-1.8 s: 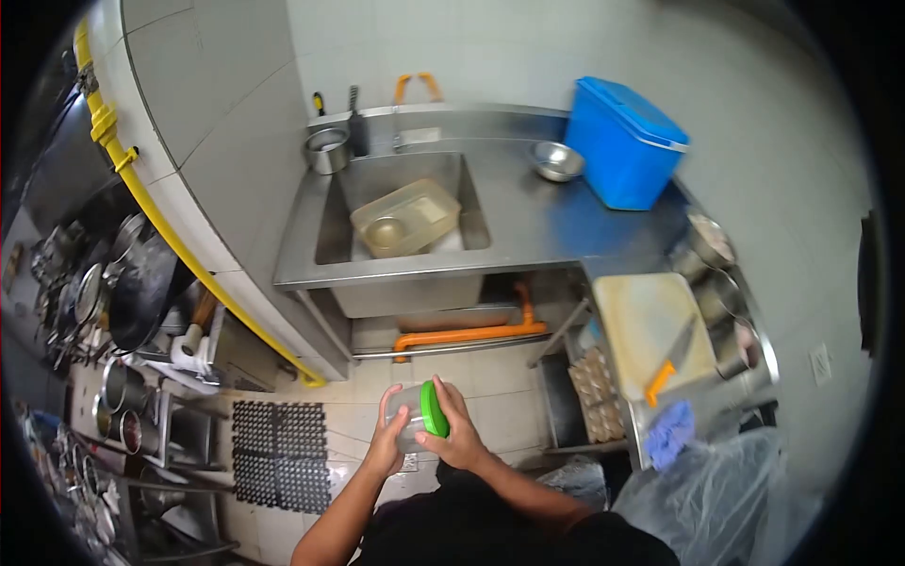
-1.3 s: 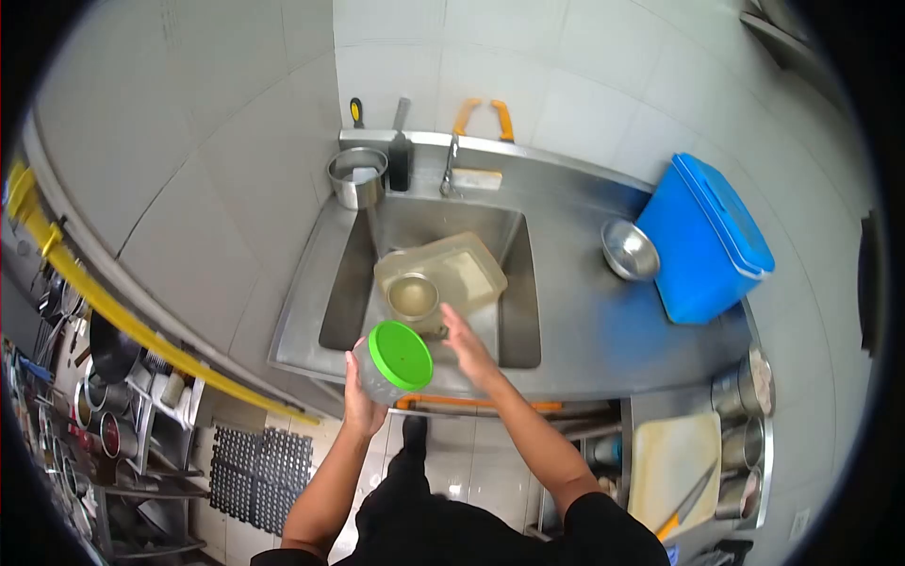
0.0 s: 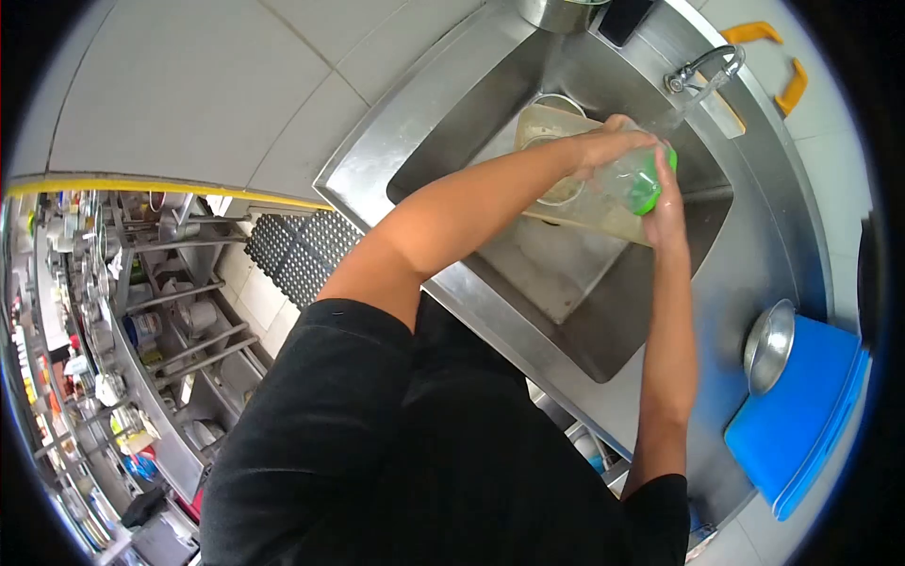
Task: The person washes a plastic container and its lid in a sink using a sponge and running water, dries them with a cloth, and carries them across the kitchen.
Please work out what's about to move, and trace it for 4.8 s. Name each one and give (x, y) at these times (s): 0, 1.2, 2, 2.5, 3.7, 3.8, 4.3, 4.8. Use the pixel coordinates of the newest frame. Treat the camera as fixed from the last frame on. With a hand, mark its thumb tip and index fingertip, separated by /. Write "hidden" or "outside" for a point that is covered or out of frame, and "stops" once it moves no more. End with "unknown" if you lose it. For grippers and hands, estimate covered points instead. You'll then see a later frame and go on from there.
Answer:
clear plastic container: (626, 175) (605, 205) (668, 143) (561, 128) (394, 112) (417, 97) (594, 129) (650, 170)
round green lid: (655, 178) (644, 267) (711, 321) (717, 333) stops
white and green sponge: outside outside outside outside outside outside (632, 138) (664, 224)
metal faucet handle: (673, 88) (673, 88) (673, 88) (677, 95) (688, 108) stops
left hand: (659, 144)/(638, 133) (613, 144)/(628, 184) (677, 111)/(672, 123) (565, 118)/(556, 83) (330, 96)/(395, 83) (357, 80)/(416, 69) (580, 78)/(606, 104) (656, 130)/(655, 145)
right hand: (665, 149)/(648, 139) (644, 321)/(698, 285) (741, 307)/(754, 310) (670, 118)/(689, 97) outside outside (632, 144)/(629, 109) (644, 206)/(641, 187)

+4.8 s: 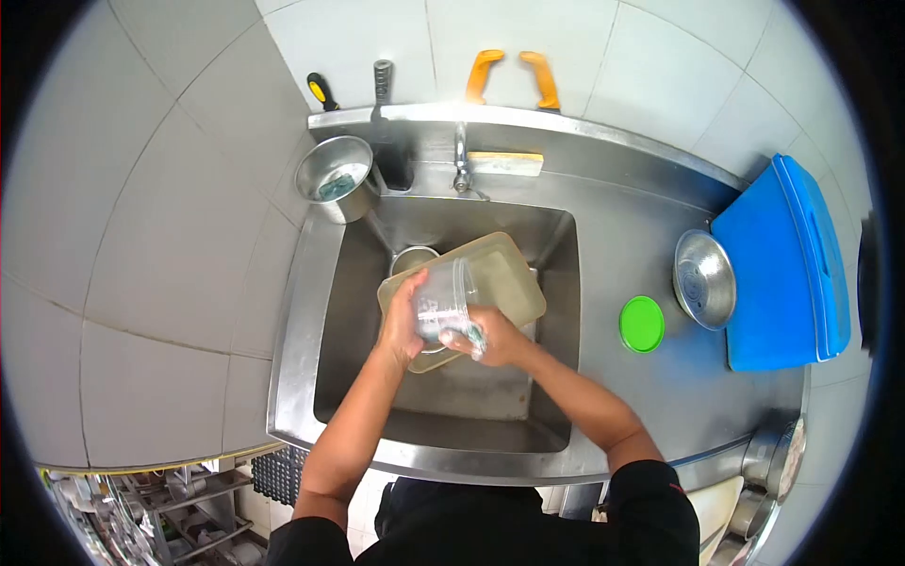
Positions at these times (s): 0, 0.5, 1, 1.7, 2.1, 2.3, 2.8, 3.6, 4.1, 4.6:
clear plastic container: (444, 300) (440, 314) (464, 343) (450, 353) (418, 341) (426, 356) (444, 363) (529, 377) (543, 390) (461, 329)
white and green sponge: (468, 338) (447, 338) (490, 322) (477, 327) (446, 347) (460, 338) (488, 361) (533, 396) (562, 349) (493, 296)
left hand: (423, 272)/(441, 274) (419, 290)/(427, 280) (459, 369)/(467, 317) (452, 367)/(441, 318) (398, 322)/(421, 319) (420, 362)/(411, 318) (421, 345)/(446, 339) (528, 353)/(537, 339) (529, 416)/(544, 367) (419, 319)/(441, 312)
right hand: (446, 338)/(439, 324) (438, 337)/(438, 323) (471, 298)/(458, 300) (464, 313)/(456, 317) (427, 350)/(427, 334) (451, 317)/(426, 329) (446, 364)/(441, 351) (528, 405)/(521, 393) (559, 350)/(544, 341) (505, 308)/(487, 298)

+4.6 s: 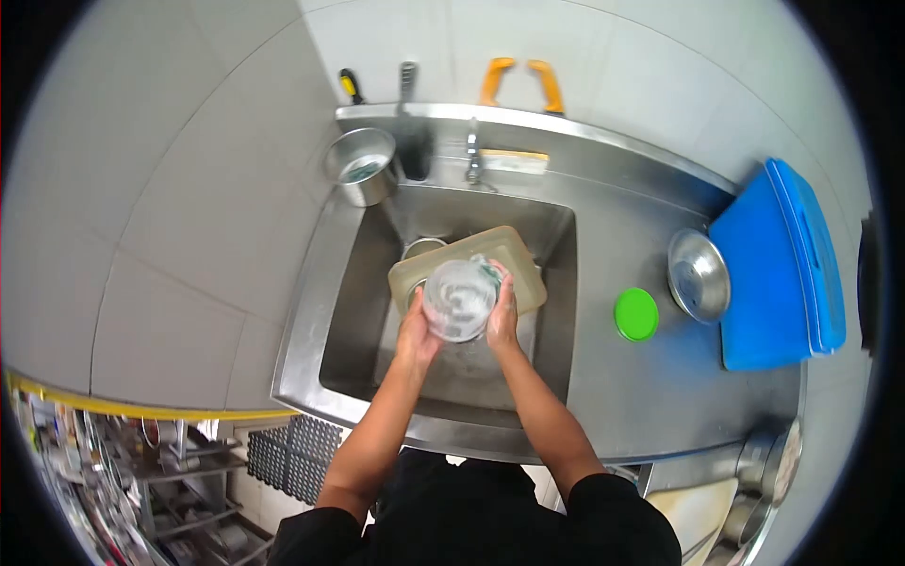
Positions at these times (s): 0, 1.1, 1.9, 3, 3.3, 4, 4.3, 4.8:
clear plastic container: (460, 300) (333, 262) (320, 263) stops
round green lid: (636, 314) (636, 314) (624, 311) (523, 307) (486, 322) (464, 299) (440, 297) (430, 294)
white and green sponge: (489, 272) (520, 283) (610, 314) (509, 298) (522, 323) (465, 299) (485, 283) (435, 317)
left hand: (423, 288)/(443, 284) (354, 277)/(346, 278) (450, 309)/(451, 301) (507, 301)/(512, 304) (471, 312)/(477, 313) (426, 290)/(434, 291) (410, 290)/(423, 288) (408, 285)/(426, 290)
right hand: (499, 278)/(484, 272) (510, 290)/(518, 273) (602, 328)/(611, 308) (525, 319)/(529, 314) (519, 339)/(523, 333) (453, 312)/(455, 290) (468, 283)/(480, 272) (420, 328)/(423, 309)

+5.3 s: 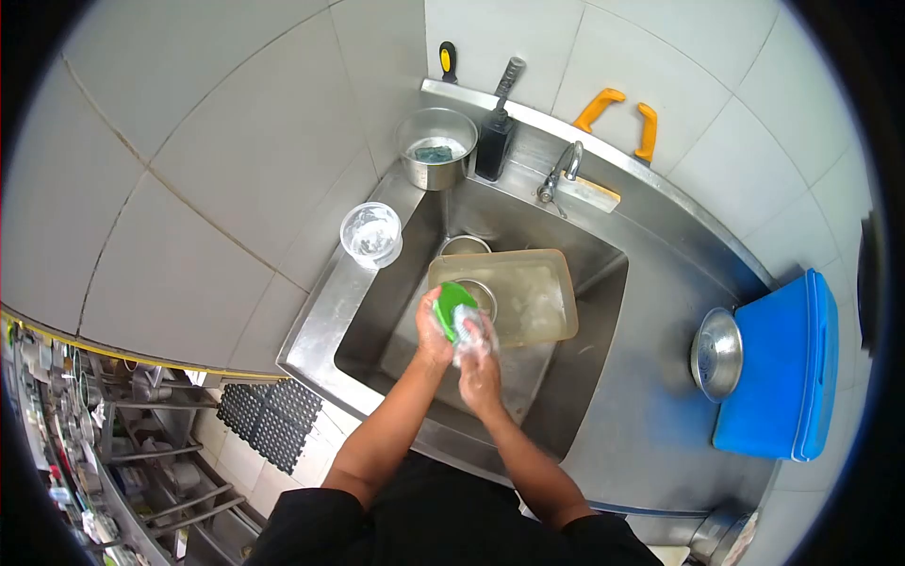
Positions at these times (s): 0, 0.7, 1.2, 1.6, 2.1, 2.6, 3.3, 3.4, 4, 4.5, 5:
round green lid: (455, 311) (481, 314) (482, 326) (475, 284) (477, 270) (430, 279) (460, 278) (477, 273) (537, 262) (537, 262) (500, 260)
white and green sponge: (474, 331) (494, 287) (517, 304) (492, 321) (502, 299) (472, 189) (437, 150) stops
metal faucet handle: (557, 207) (557, 207) (557, 207) (557, 207) (557, 207) (557, 207) (553, 201) (551, 187) (547, 194) stops
left hand: (441, 289)/(461, 287) (485, 320)/(487, 310) (480, 313)/(480, 307) (468, 281)/(465, 279) (474, 263)/(472, 266) (428, 286)/(426, 277) (451, 271)/(452, 261) (464, 265)/(467, 254) (535, 226)/(532, 239) (525, 253)/(527, 248) (491, 256)/(494, 238)
right hand: (465, 345)/(468, 320) (486, 288)/(491, 277) (505, 298)/(497, 298) (499, 288)/(482, 288) (501, 270)/(484, 276) (437, 187)/(453, 177) (563, 199)/(558, 197) (551, 180)/(552, 179) (539, 234)/(546, 234) (530, 244)/(527, 240) (512, 255)/(510, 250)

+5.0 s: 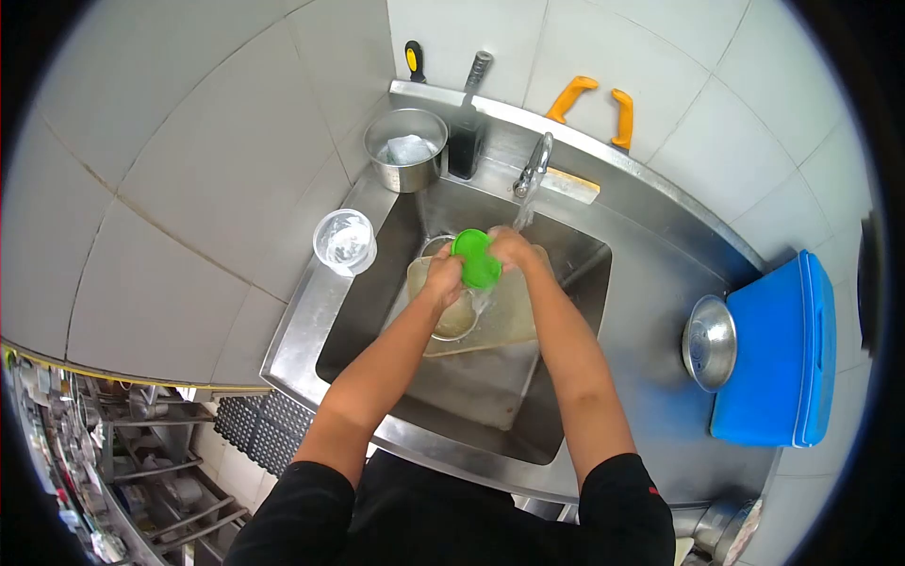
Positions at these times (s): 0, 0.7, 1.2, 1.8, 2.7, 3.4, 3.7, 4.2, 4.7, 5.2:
clear plastic container: (345, 242) (345, 242) (345, 242) (345, 242) (435, 250) (514, 293) (499, 248) (502, 231) (494, 282) (518, 239)
round green lid: (477, 259) (498, 266) (520, 251) (512, 241) (418, 327) (407, 356) (378, 383) (326, 420) (316, 426) (313, 442)
left hand: (466, 256)/(468, 236) (495, 248)/(491, 254) (495, 225)/(523, 231) (510, 239)/(522, 235) (414, 325)/(407, 301) (391, 358)/(386, 324) (365, 392)/(351, 355) (314, 430)/(297, 397) (304, 436)/(284, 404) (301, 450)/(280, 422)
right hand: (489, 253)/(487, 247) (495, 251)/(500, 251) (513, 234)/(525, 219) (514, 244)/(511, 238) (431, 247)/(443, 249) (510, 304)/(514, 301) (507, 229)/(510, 240) (505, 233)/(506, 236) (511, 301)/(516, 300) (532, 257)/(524, 262)

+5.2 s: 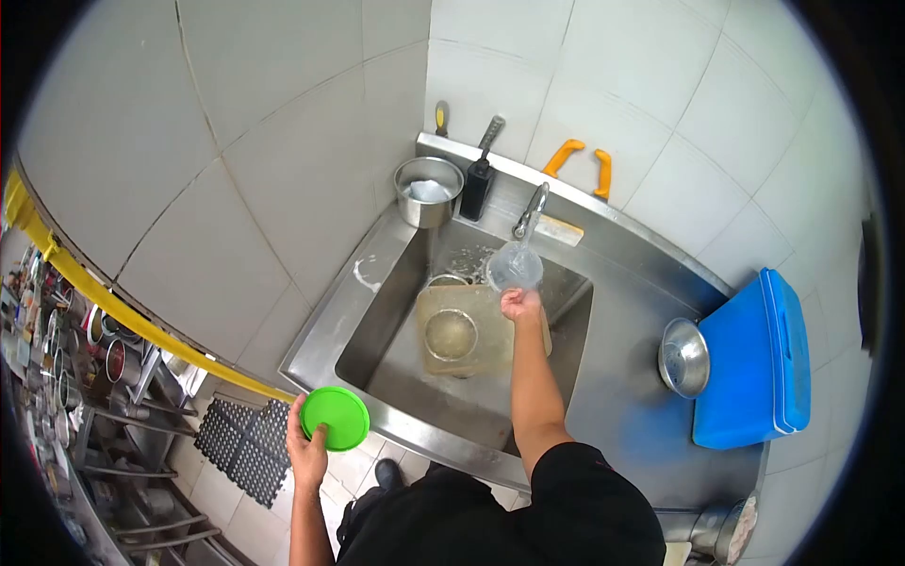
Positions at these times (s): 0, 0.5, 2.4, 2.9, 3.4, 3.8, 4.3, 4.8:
clear plastic container: (515, 270) (504, 281) (455, 257) (483, 261) (509, 266) (529, 261) (539, 275) (522, 282)
round green lid: (334, 419) (328, 422) (289, 482) (322, 451) (359, 416) (475, 298) (522, 246) hidden
left hand: (321, 426)/(304, 398) (311, 426)/(299, 401) (281, 495)/(259, 472) unknown
right hand: (526, 285)/(520, 288) (504, 290)/(503, 294) (486, 251)/(479, 250) unknown

